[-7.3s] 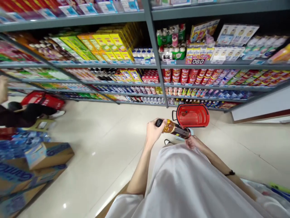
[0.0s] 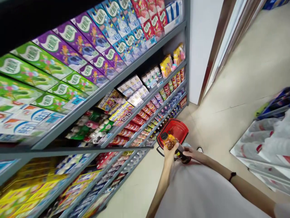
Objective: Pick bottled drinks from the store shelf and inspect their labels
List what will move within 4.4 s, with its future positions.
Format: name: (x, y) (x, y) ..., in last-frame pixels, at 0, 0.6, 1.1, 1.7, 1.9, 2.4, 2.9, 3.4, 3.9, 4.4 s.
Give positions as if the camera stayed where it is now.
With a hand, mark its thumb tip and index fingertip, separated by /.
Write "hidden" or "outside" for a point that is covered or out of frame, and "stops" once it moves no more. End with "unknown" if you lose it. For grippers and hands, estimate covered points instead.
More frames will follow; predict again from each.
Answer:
amber drink bottle with black label: (176, 148) (201, 141) (208, 139) (194, 132) (194, 131) (194, 133) (192, 134) (191, 135) (190, 134) (189, 140)
left hand: (178, 143)/(175, 140) (214, 145)/(204, 129) (221, 144)/(213, 127) (193, 126)/(187, 120) (183, 124)/(180, 118) (174, 125)/(176, 123) (172, 125)/(174, 123) (170, 126)/(171, 126) (171, 125)/(173, 124) (171, 134)/(171, 134)
right hand: (182, 152)/(179, 154) (199, 146)/(193, 131) (203, 143)/(197, 129) (210, 138)/(202, 136) (211, 140)/(206, 131) (214, 145)/(214, 128) (211, 140)/(205, 130) (211, 145)/(203, 130) (208, 146)/(203, 131) (207, 139)/(198, 137)

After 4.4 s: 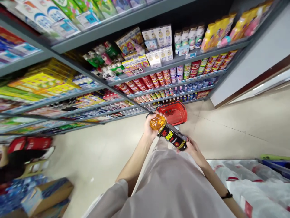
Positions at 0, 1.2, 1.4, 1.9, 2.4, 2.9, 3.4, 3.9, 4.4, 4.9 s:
amber drink bottle with black label: (169, 131) (116, 194) (103, 208) outside outside outside outside outside outside outside
left hand: (156, 115)/(158, 114) (88, 186)/(96, 180) (65, 204)/(81, 192) (46, 217)/(60, 214) outside/(67, 208) outside/(62, 213) (50, 212)/(61, 215) outside/(52, 217) outside outside
right hand: (185, 143)/(181, 135) (136, 210)/(143, 189) outside/(136, 195) outside/(129, 212) outside/(129, 213) outside outside outside outside outside

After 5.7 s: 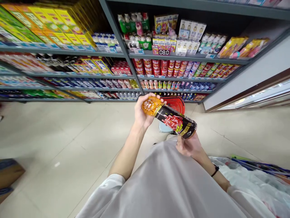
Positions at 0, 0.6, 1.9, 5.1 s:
amber drink bottle with black label: (169, 116) (151, 125) (180, 113) hidden
left hand: (148, 94)/(153, 96) (136, 109)/(139, 110) (177, 107)/(173, 108) unknown
right hand: (193, 123)/(181, 149) (166, 140)/(171, 122) (187, 117)/(184, 120) unknown

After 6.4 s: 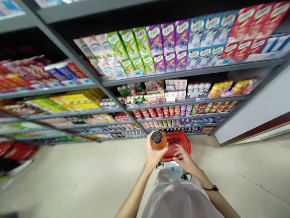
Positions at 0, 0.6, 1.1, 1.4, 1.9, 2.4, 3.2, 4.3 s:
amber drink bottle with black label: (159, 142) (154, 191) outside outside outside outside outside outside
left hand: (167, 143)/(157, 133) (165, 206)/(146, 182) outside outside outside outside outside outside
right hand: (173, 157)/(174, 144) (157, 199)/(164, 174) unknown

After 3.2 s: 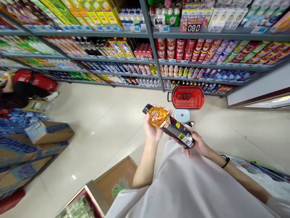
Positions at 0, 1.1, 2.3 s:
amber drink bottle with black label: (170, 127) (170, 126) (183, 117)
left hand: (148, 112)/(156, 108) (156, 110)/(159, 109) (172, 104)/(171, 107)
right hand: (190, 135)/(182, 143) (186, 146)/(184, 132) (202, 125)/(196, 119)

